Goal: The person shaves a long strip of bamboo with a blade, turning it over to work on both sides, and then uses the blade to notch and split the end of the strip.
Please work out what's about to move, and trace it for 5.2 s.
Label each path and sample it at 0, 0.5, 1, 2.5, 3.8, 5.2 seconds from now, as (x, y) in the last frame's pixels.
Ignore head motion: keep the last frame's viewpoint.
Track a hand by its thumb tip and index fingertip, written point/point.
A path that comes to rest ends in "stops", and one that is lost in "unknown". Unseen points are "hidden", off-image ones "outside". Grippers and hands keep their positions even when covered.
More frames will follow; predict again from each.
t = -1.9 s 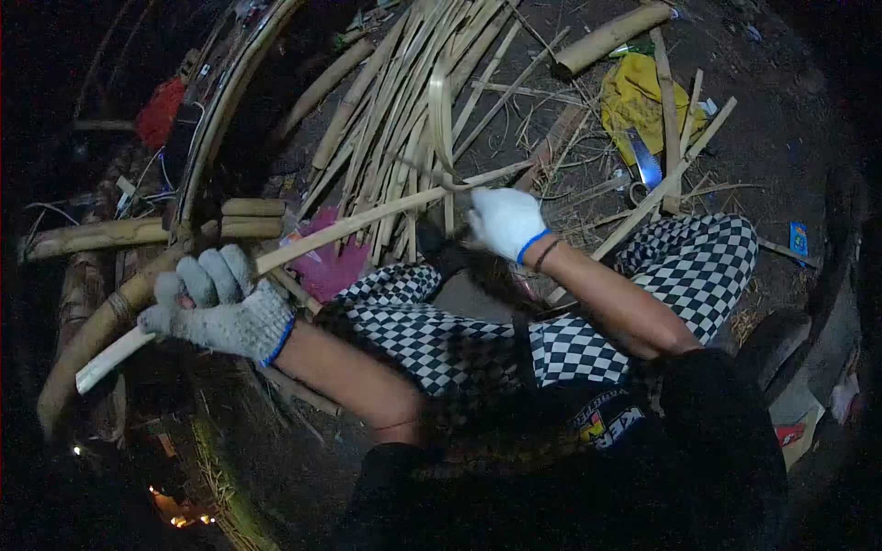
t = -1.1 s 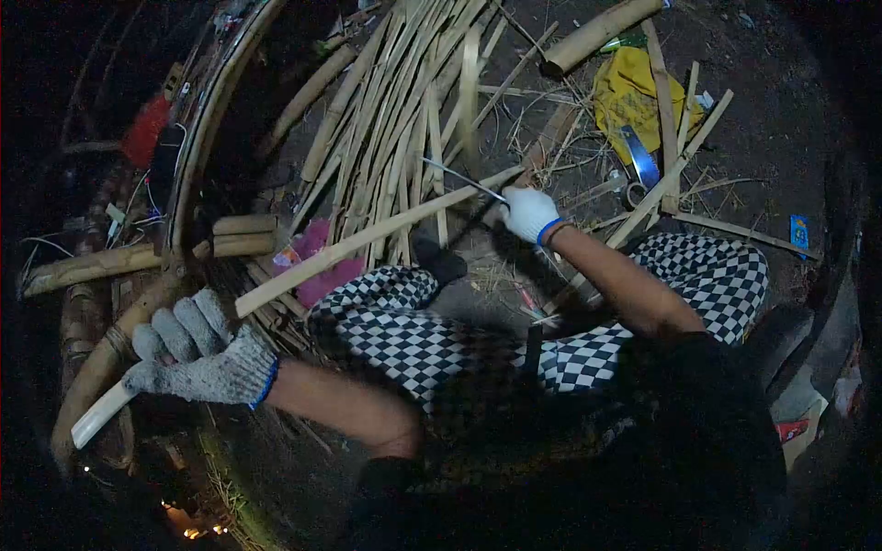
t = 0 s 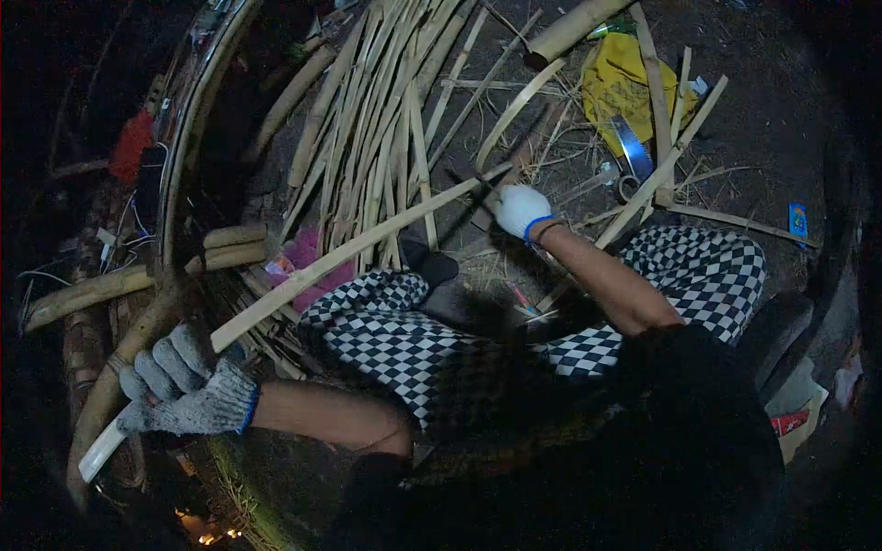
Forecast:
long flat bamboo strip: (314, 273) (314, 268) (317, 261) (318, 243) (325, 229) (327, 218)
steel knife: (475, 196) (515, 177) (501, 186) (470, 185) (441, 184) (445, 174)
left hand: (107, 409)/(143, 384) (115, 427)/(151, 403) (103, 420)/(136, 391) (106, 342)/(134, 340) (103, 318)/(125, 311) (93, 298)/(124, 305)
right hand: (495, 203)/(505, 201) (526, 198)/(533, 200) (509, 197)/(514, 197) (480, 195)/(487, 195) (479, 201)/(482, 195) (486, 198)/(488, 188)

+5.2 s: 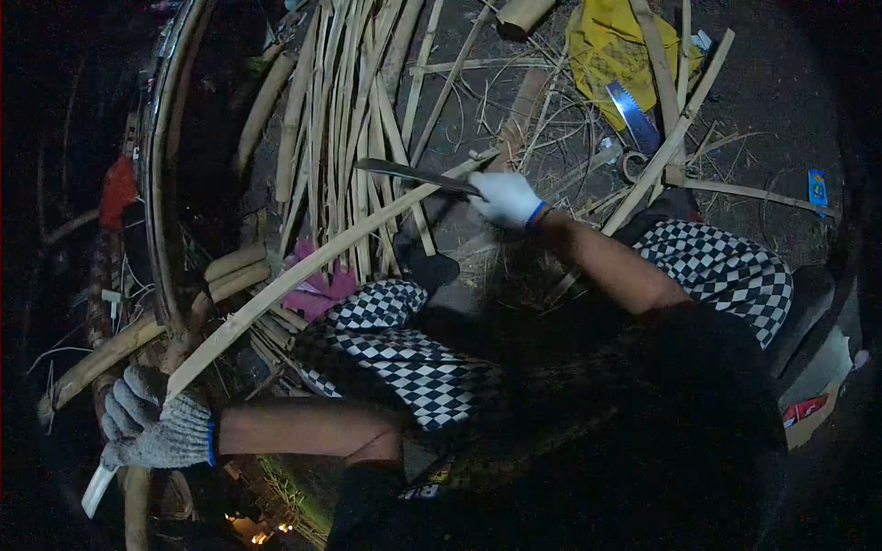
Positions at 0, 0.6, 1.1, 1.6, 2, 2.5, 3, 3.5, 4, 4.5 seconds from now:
long flat bamboo strip: (289, 280) (293, 278) (276, 296) (240, 438) (257, 465) (271, 488) (283, 473) (291, 454) (288, 451) (297, 416)
steel knife: (427, 178) (511, 160) (483, 160) (322, 286) (286, 381) (295, 375) (321, 323) (320, 327) (404, 240) (449, 206)
left hand: (100, 434)/(126, 430) (100, 426)/(127, 420) (119, 463)/(143, 446) (177, 516)/(196, 490) (200, 542)/(217, 507) outside/(237, 525) outside/(250, 523) outside/(255, 530) outside/(254, 538) outside/(243, 531)
right hand: (477, 200)/(478, 187) (521, 188)/(528, 183) (513, 195)/(521, 191) (401, 329)/(414, 312) (385, 411)/(389, 391) (389, 407)/(397, 389) (404, 364)/(417, 354) (398, 361)/(413, 346) (449, 277)/(462, 275) (472, 228)/(485, 227)

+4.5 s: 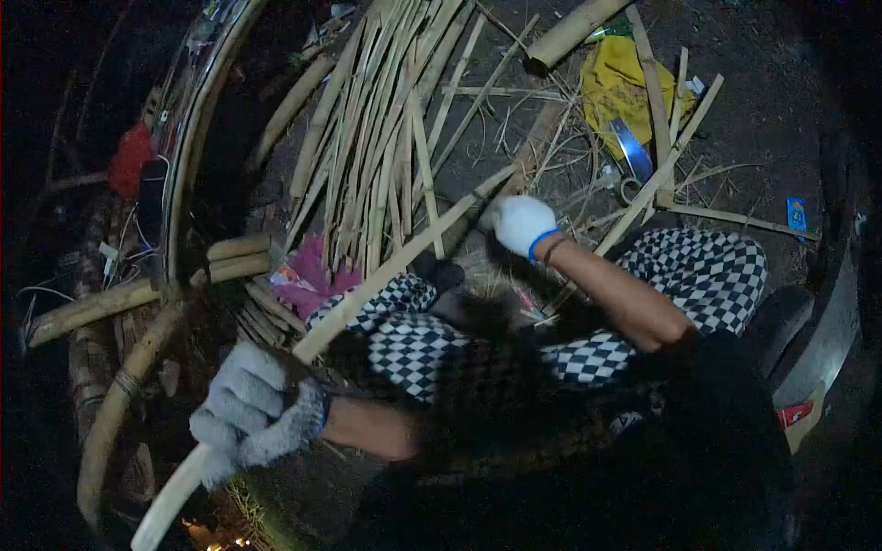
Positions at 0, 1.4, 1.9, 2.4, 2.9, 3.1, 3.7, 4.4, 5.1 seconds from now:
long flat bamboo strip: (347, 307) (357, 247) (357, 244) (354, 242) (352, 244) (351, 245) (362, 240) (356, 236) (339, 236)
steel knife: (475, 194) (484, 179) (468, 182) (488, 174) (518, 169) (519, 170) (488, 179) (473, 180) (516, 173)
left hand: (206, 484)/(242, 443) (142, 368)/(177, 354) (144, 374)/(178, 358) (139, 368)/(173, 350) (138, 367)/(165, 346) (142, 381)/(168, 353) (159, 388)/(191, 348) (148, 362)/(179, 321) (156, 347)/(180, 323)
right hand: (494, 213)/(503, 216) (501, 197)/(506, 197) (507, 198)/(504, 194) (510, 190)/(514, 189) (535, 194)/(539, 194) (539, 193)/(543, 196) (507, 204)/(511, 203) (516, 193)/(518, 190) (530, 193)/(540, 197)

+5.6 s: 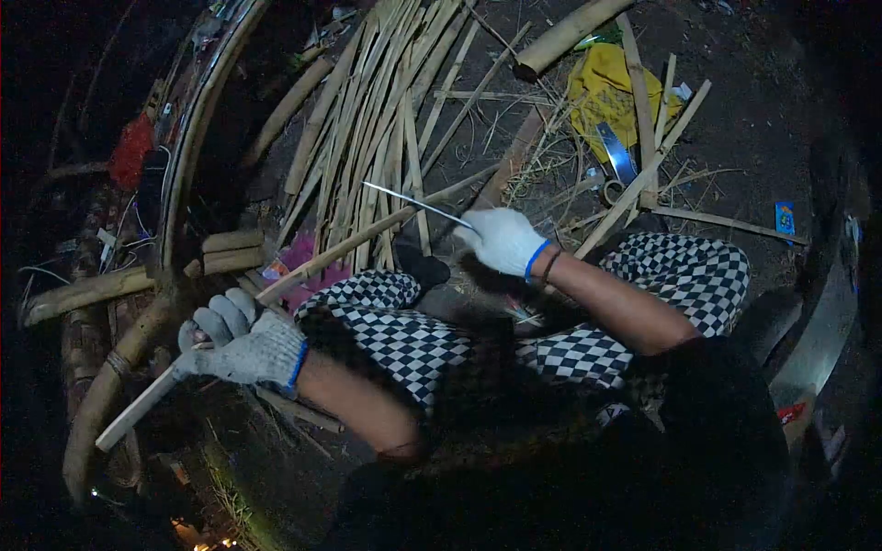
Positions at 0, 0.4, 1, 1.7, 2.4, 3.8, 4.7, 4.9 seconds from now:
long flat bamboo strip: (311, 266) (308, 298) (283, 286) (373, 220) (387, 224) (358, 246) (332, 259) (296, 276)
steel knife: (427, 208) (480, 206) (521, 198) (583, 122) (609, 95) (579, 125) (574, 128) (572, 135)
left hand: (170, 363)/(191, 328) (197, 370)/(216, 352) (283, 275)/(288, 265) (310, 271)/(307, 258) (324, 278)/(321, 270) (316, 280)/(314, 280) (291, 292)/(291, 283) (282, 288)/(285, 285)
right hand: (462, 231)/(475, 231) (489, 226)/(499, 227) (523, 231)/(528, 239) (584, 108)/(555, 107) (583, 105)/(584, 111) (574, 115)/(572, 126) (571, 120)/(573, 125) (567, 128)/(568, 136)

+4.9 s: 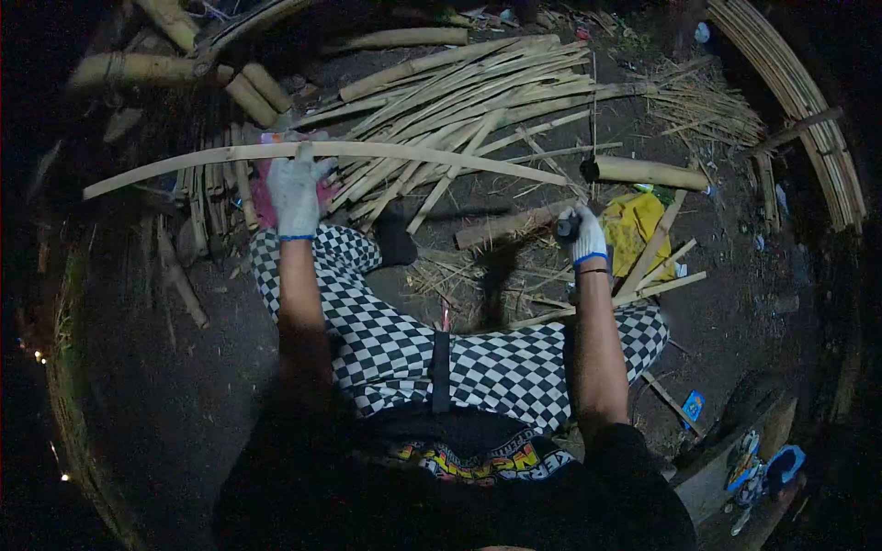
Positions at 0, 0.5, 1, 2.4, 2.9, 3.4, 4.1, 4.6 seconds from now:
long flat bamboo strip: (331, 147) (386, 90) (401, 92) (423, 114) (404, 112) (401, 79) (399, 83) (402, 94)
steel knife: (576, 207) (571, 206) (578, 202) (420, 108) (445, 146) (437, 130) (480, 176) (508, 223)
left hand: (316, 145)/(315, 148) (451, 138)/(441, 143) (469, 138)/(461, 138) (279, 51)/(346, 69) (273, 50)/(324, 70) (294, 3)/(329, 20) outside/(320, 9) outside/(311, 8)
right hand: (576, 200)/(573, 205) (560, 203)/(556, 210) (560, 205)/(555, 210) (450, 194)/(456, 201) (455, 198)/(460, 205) (459, 180)/(465, 184) (488, 207)/(491, 212) (501, 240)/(502, 246)

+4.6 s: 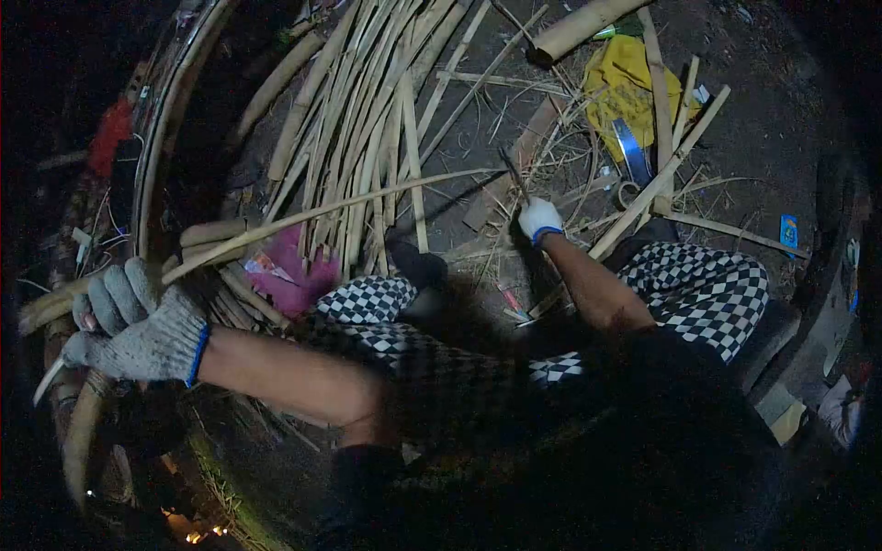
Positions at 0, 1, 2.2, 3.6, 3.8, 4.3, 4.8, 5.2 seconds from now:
long flat bamboo strip: (276, 225) (235, 326) (262, 341) (298, 282) (309, 275) (305, 274) (303, 273) (306, 283)
steel knife: (515, 176) (286, 249) (387, 207) (494, 178) (472, 181) (466, 180) (467, 188) (469, 194)
left hand: (68, 345)/(94, 330) (130, 495)/(142, 431) (151, 500)/(169, 443) (122, 451)/(152, 409) (123, 447)/(152, 411) (120, 409)/(140, 384) (125, 410)/(153, 387) (129, 425)/(159, 401)
right hand: (521, 202)/(526, 205) (399, 308)/(411, 293) (425, 264)/(433, 263) (504, 210)/(509, 209) (498, 209)/(506, 212) (483, 199)/(489, 196) (481, 208)/(488, 210) (498, 203)/(506, 204)

